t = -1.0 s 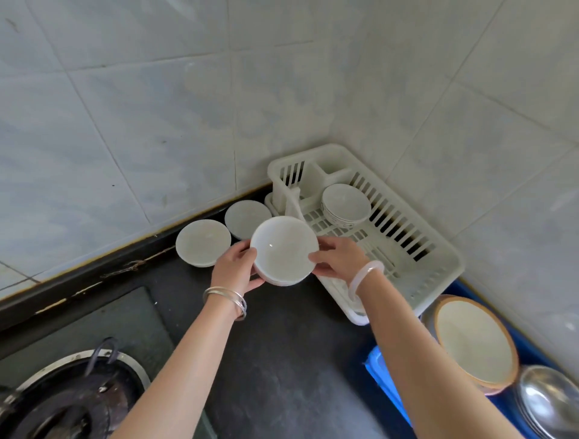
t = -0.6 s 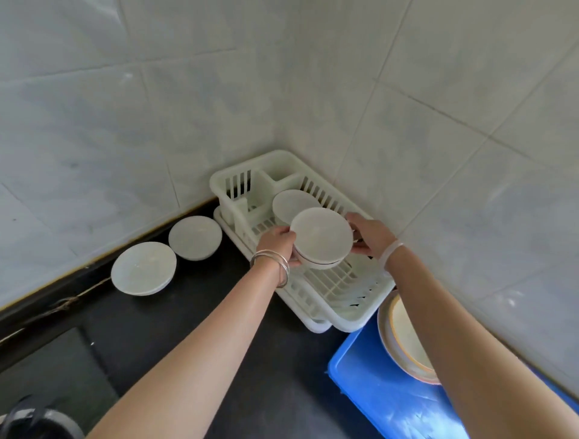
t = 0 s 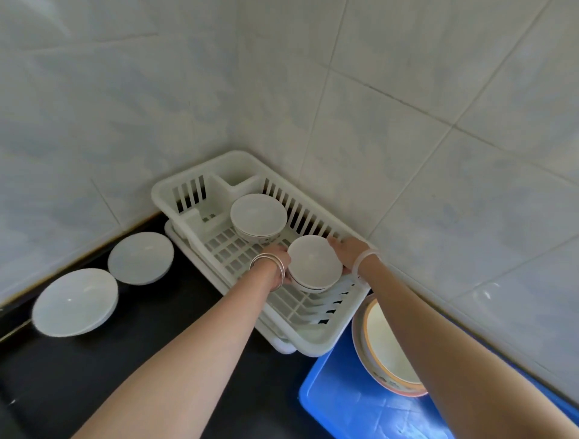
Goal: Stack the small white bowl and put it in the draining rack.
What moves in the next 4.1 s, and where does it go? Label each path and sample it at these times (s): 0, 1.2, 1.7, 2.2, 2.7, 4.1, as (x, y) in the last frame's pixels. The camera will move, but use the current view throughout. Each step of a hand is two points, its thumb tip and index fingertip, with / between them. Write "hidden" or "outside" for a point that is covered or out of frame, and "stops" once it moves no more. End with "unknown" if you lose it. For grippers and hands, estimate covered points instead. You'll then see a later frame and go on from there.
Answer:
small white bowl: (75, 302) (75, 302) (75, 302) (82, 301) (79, 307) (195, 236)
small white bowl: (141, 258) (141, 258) (141, 258) (142, 259) (81, 279) (188, 227)
left hand: (288, 262)/(294, 254) (254, 250)/(257, 238) (78, 319)/(62, 301) (63, 329)/(34, 313) (38, 323)/(42, 311) (154, 242)/(156, 224)
right hand: (328, 235)/(331, 252) (295, 246)/(292, 253) (158, 279)/(166, 278) (160, 270)/(165, 272) (124, 275)/(116, 276) (219, 235)/(217, 222)

